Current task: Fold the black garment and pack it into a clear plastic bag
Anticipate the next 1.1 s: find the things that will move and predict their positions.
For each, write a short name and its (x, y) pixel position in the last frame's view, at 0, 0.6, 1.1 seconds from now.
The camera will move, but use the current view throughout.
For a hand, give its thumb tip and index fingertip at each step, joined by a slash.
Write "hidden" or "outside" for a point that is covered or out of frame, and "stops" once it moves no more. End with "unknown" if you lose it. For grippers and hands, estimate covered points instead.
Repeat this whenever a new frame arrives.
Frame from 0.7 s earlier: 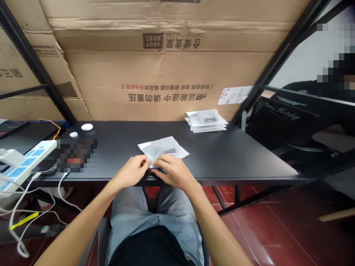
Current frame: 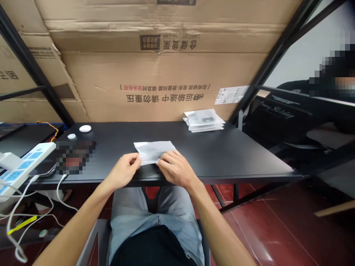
frosted translucent plastic bag: (155, 152) (154, 152) (203, 104)
left hand: (142, 157)/(134, 165) (145, 149)/(139, 161) (133, 151)/(132, 147)
right hand: (159, 162)/(161, 167) (165, 162)/(156, 147) (215, 110)/(208, 99)

